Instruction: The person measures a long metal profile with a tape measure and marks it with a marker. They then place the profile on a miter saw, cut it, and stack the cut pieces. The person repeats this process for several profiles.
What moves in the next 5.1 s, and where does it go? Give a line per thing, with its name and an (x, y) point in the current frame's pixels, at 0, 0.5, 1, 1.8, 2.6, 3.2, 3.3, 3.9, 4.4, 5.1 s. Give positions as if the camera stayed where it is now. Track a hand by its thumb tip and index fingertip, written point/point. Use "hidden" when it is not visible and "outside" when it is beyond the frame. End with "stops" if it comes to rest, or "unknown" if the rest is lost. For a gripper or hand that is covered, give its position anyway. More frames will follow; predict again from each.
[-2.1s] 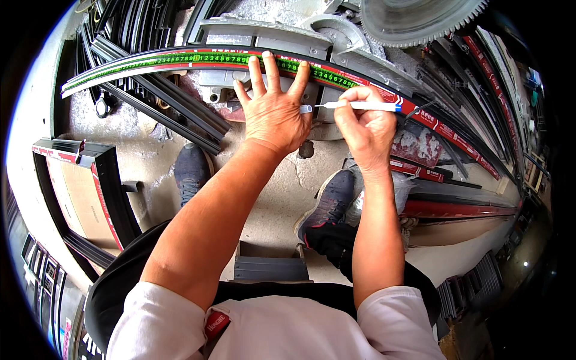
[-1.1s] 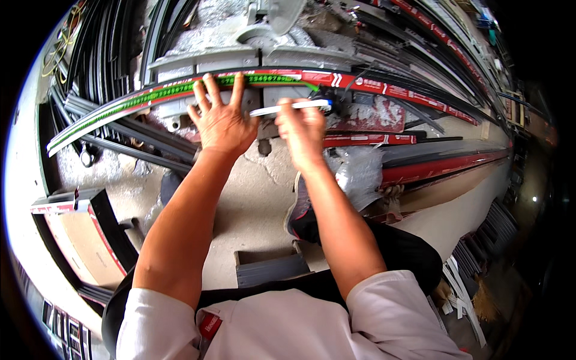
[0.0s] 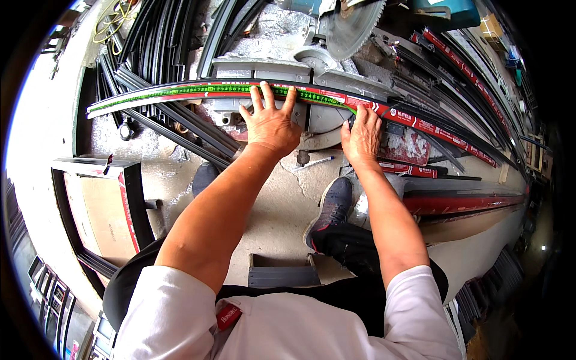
black tape measure with green tape: (355, 121) (354, 131) (339, 135) (330, 154) (277, 182) (283, 173) (282, 173) (281, 180) stops
long black profile with red film: (347, 100) (347, 100) (347, 100) (347, 100) (347, 100) (267, 93) (267, 93) (300, 114) (346, 162) (318, 132)
left hand: (291, 124)/(292, 87) (279, 112)/(275, 89) (261, 105)/(256, 90) (199, 147)/(192, 144) (204, 109)/(202, 117) (146, 90)/(156, 92) (148, 92)/(155, 93) (131, 116)/(139, 114) (124, 164)/(135, 154) (128, 181)/(140, 153)
right hand: (346, 123)/(360, 105) (347, 132)/(352, 118) (329, 139)/(334, 124) (326, 156)/(321, 139) (272, 186)/(280, 170) (277, 175)/(281, 162) (276, 175)/(282, 161) (266, 124)/(266, 88) (286, 152)/(279, 137) (365, 152)/(371, 135)

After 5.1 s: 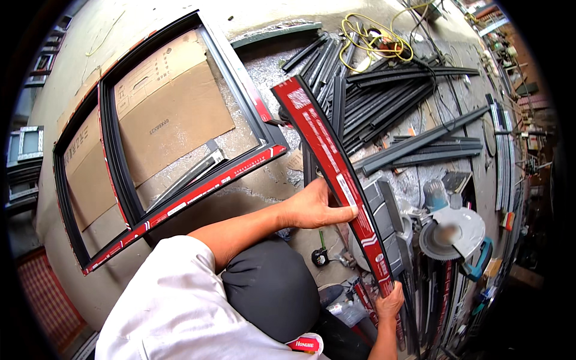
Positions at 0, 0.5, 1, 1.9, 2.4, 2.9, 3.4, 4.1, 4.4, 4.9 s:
long black profile with red film: (378, 261) (390, 275) (391, 289) (392, 294) (392, 294) (384, 293) (353, 262) (350, 236) (355, 236) (344, 226)
left hand: (356, 212)/(359, 199) (322, 138)/(328, 116) (342, 211)/(347, 188) (347, 212)/(359, 164) (347, 209)/(351, 146) (344, 200)/(343, 141) (318, 143)/(311, 116) (350, 187)/(360, 182) (351, 173)/(359, 170) (351, 168)/(357, 166)
right hand: (382, 287)/(393, 283) (391, 300)/(399, 295) (388, 316)/(395, 310) (387, 315)/(395, 309) (388, 316)/(396, 309) (386, 314)/(393, 306) (374, 279)/(384, 269) (369, 219)/(372, 215) (371, 229)/(382, 223) (393, 289)/(387, 294)

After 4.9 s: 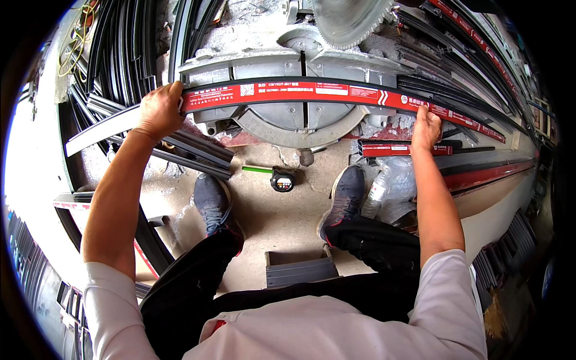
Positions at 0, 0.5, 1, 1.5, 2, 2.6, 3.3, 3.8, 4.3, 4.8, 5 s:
long black profile with red film: (311, 90) (313, 91) (315, 84) (314, 79) (314, 77) (314, 77) (315, 77) (320, 75) (323, 74) (298, 74) (297, 74)
left hand: (177, 103)/(175, 96) (177, 106)/(178, 95) (180, 99)/(180, 92) (176, 94)/(176, 90) (175, 95)/(176, 90) (175, 96)/(175, 91) (177, 96)/(178, 91) stops
right hand: (418, 102)/(419, 112) (425, 99)/(420, 100) (430, 91)/(429, 93) (435, 92)/(433, 93) (436, 90)/(434, 91) (437, 90)/(435, 91) (438, 93)/(434, 96) unknown

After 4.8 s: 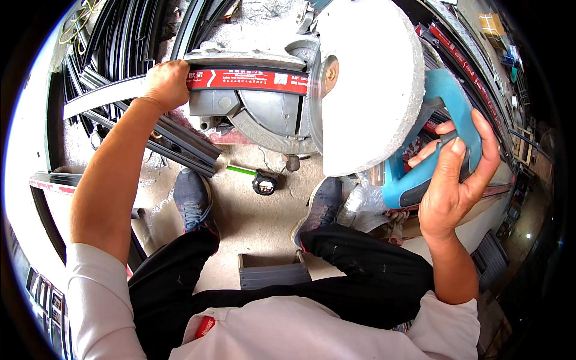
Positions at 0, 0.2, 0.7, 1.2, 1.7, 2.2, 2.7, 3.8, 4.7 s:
right hand: (454, 141)/(473, 111) (446, 148)/(467, 119) (439, 153)/(464, 125) (439, 153)/(464, 125) (438, 153)/(463, 125) (448, 142)/(468, 112) (440, 149)/(464, 120) (437, 150)/(461, 123) (433, 152)/(459, 125)

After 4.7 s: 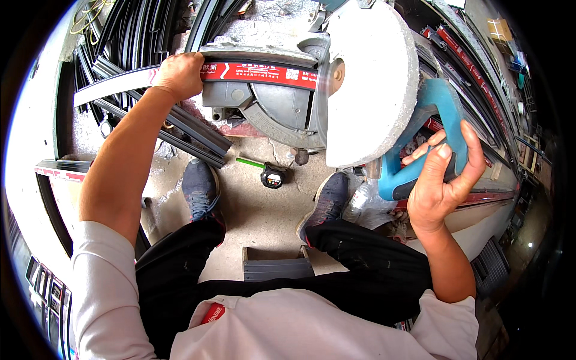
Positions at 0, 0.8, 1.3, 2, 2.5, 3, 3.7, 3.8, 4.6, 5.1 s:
long black profile with red film: (308, 78) (307, 78) (305, 78) (423, 114) stops
short black profile with red film: hidden hidden hidden hidden hidden hidden hidden hidden (157, 94) (148, 115)
left hand: (192, 74)/(194, 68) (193, 74)/(195, 64) (192, 74)/(193, 68) (184, 72)/(185, 67) (182, 73)/(183, 67) (184, 73)/(185, 68) (185, 71)/(187, 66) (185, 71)/(186, 66) (160, 96)/(161, 89) (150, 114)/(152, 108)
right hand: (438, 146)/(463, 121) (437, 146)/(461, 121) (431, 146)/(456, 122) (407, 145)/(442, 129) (400, 150)/(437, 133) (394, 154)/(432, 137) (383, 160)/(419, 145) (386, 156)/(421, 138) unknown

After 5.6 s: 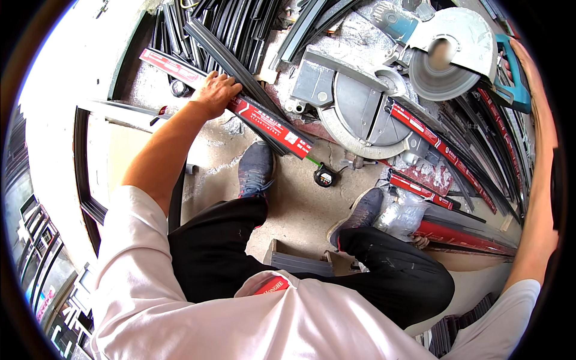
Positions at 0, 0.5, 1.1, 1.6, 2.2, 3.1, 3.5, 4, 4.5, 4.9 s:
short black profile with red film: (227, 97) (215, 99) (217, 98) (223, 101) (221, 101) (227, 76) (227, 77) (221, 76) (212, 81) (174, 80)
short black profile: (241, 76) (241, 76) (241, 76) (241, 76) (246, 81) (249, 79) (249, 82) (245, 82) (231, 79) (196, 78)
left hand: (227, 98)/(236, 91) (224, 109)/(231, 96) (239, 115)/(220, 100) (255, 113)/(253, 117) (249, 112)/(245, 110) (253, 83)/(256, 82) (251, 83)/(251, 81) (242, 78)/(248, 78) (230, 77)/(238, 77) (188, 72)/(198, 73)

